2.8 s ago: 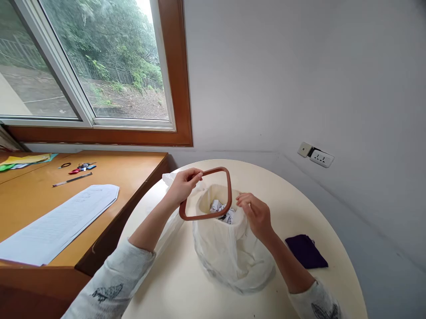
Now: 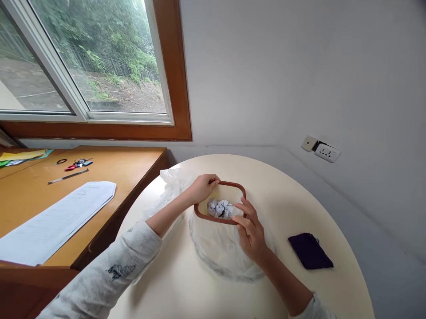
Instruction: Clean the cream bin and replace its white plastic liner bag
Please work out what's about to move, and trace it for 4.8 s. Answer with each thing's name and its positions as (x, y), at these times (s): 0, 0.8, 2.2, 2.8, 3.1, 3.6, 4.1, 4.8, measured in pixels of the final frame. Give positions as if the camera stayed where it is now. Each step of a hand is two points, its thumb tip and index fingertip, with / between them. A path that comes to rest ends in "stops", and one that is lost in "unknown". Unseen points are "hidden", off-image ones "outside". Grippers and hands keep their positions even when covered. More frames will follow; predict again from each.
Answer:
brown plastic bin rim: (220, 202) (223, 198) (215, 166) stops
cream plastic bin: (220, 223) (223, 217) (215, 181) stops
white liner bag with crumpled paper: (223, 237) (224, 228) (216, 189) (212, 191) stops
purple cloth: (310, 251) (310, 251) (300, 250) (263, 237) (211, 231) (202, 229) stops
left hand: (220, 180)/(222, 185) (224, 220)/(227, 216) (218, 179)/(221, 176) (207, 191)/(211, 188) (202, 222)/(204, 226) (201, 271)/(209, 259) (213, 318)/(227, 276) unknown
right hand: (241, 223)/(232, 219) (248, 191)/(242, 179) (305, 248)/(299, 236) (262, 248)/(258, 233) (210, 242)/(205, 225) (237, 257)/(231, 233) (259, 293)/(248, 261) unknown

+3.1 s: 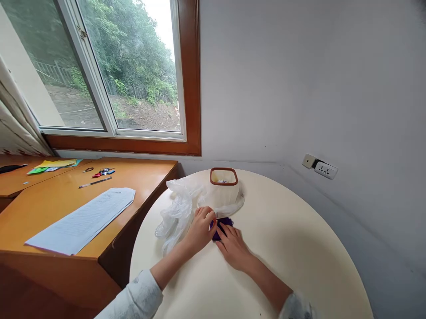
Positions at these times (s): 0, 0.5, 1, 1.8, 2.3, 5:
brown plastic bin rim: (224, 176) (224, 176) (224, 176) (224, 176) (224, 176) (280, 178)
cream plastic bin: (224, 189) (224, 189) (224, 189) (224, 189) (224, 189) (244, 198)
white liner bag with crumpled paper: (222, 195) (222, 195) (222, 195) (222, 195) (222, 195) (241, 205)
purple cloth: (222, 228) (214, 224) stops
left hand: (214, 220)/(216, 223) (214, 259)/(220, 250) (223, 299)/(235, 265) unknown
right hand: (219, 241)/(215, 227) (243, 254)/(237, 233) (263, 288)/(252, 260) unknown

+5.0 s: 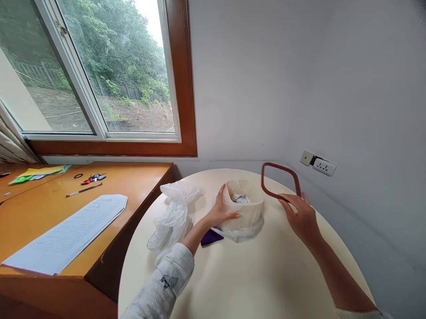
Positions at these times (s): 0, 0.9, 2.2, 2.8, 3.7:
brown plastic bin rim: (281, 183) (321, 254) (326, 262) stops
white liner bag with crumpled paper: (240, 212) (237, 212) (241, 187) (244, 175) (240, 162)
left hand: (239, 217)/(224, 184) (216, 203)/(214, 201) (206, 178)/(200, 174) (198, 158)/(199, 153) (252, 130)/(249, 132)
right hand: (283, 201)/(278, 197) (315, 264)/(311, 257) (288, 178)/(287, 179) (312, 159)/(311, 156) (240, 178)/(239, 155)

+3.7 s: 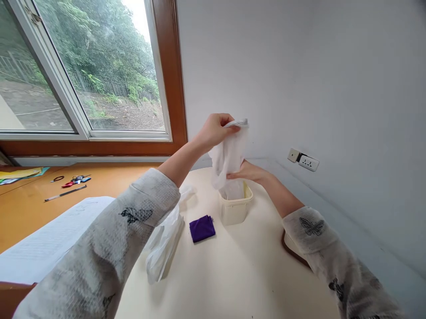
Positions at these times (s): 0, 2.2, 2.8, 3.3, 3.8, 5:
cream plastic bin: (235, 203) (216, 193) stops
white liner bag with crumpled paper: (229, 159) hidden (254, 209) (228, 229) (219, 262) (241, 254)
left hand: (239, 129)/(236, 130) (208, 196)/(204, 178) (257, 222)/(256, 200) (240, 226)/(242, 225) (243, 241)/(235, 243) (237, 220)/(239, 211)

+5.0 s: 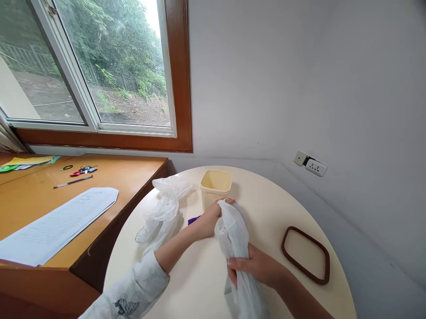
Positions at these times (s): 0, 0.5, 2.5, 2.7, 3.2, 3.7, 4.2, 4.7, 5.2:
white liner bag with crumpled paper: (237, 257) (236, 253) (230, 262) (230, 259) (236, 239) (234, 232) (236, 232) (238, 236) (232, 237)
left hand: (235, 221)/(238, 212) (224, 233)/(215, 234) (243, 239)/(246, 235) (242, 227)/(240, 213) (241, 233)/(238, 227) (232, 227)/(230, 226) (229, 230)/(234, 232) (238, 232)/(239, 233) (236, 222)/(234, 232)
right hand: (229, 263)/(233, 277) (250, 223)/(238, 255) (228, 228)/(224, 233) (232, 224)/(229, 222) (245, 225)/(240, 217) (237, 224)/(236, 221) (235, 228)/(231, 220) (243, 220)/(240, 215) (240, 222)/(238, 217)

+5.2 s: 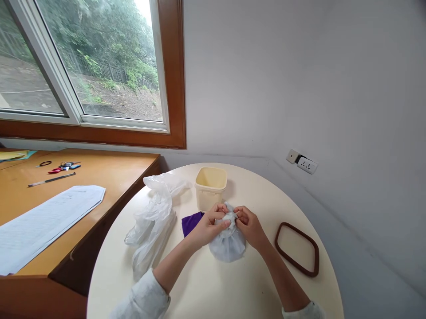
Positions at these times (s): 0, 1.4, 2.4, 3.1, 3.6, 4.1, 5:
white liner bag with crumpled paper: (228, 236) (230, 239) (227, 259) (245, 185) stops
purple cloth: (192, 223) (192, 223) (192, 223) (192, 223) (192, 223) (197, 225) (205, 225)
left hand: (232, 222)/(230, 231) (234, 241)/(221, 198) (227, 233)/(223, 213) (213, 229)/(217, 228) (207, 230)/(211, 232) (189, 225)/(193, 219) (202, 243)/(205, 229)
right hand: (236, 221)/(234, 215) (234, 214)/(232, 212) (234, 227)/(234, 225) (257, 178)/(260, 178) (264, 177)/(268, 177) (242, 191)/(247, 197) (209, 228)/(205, 229)

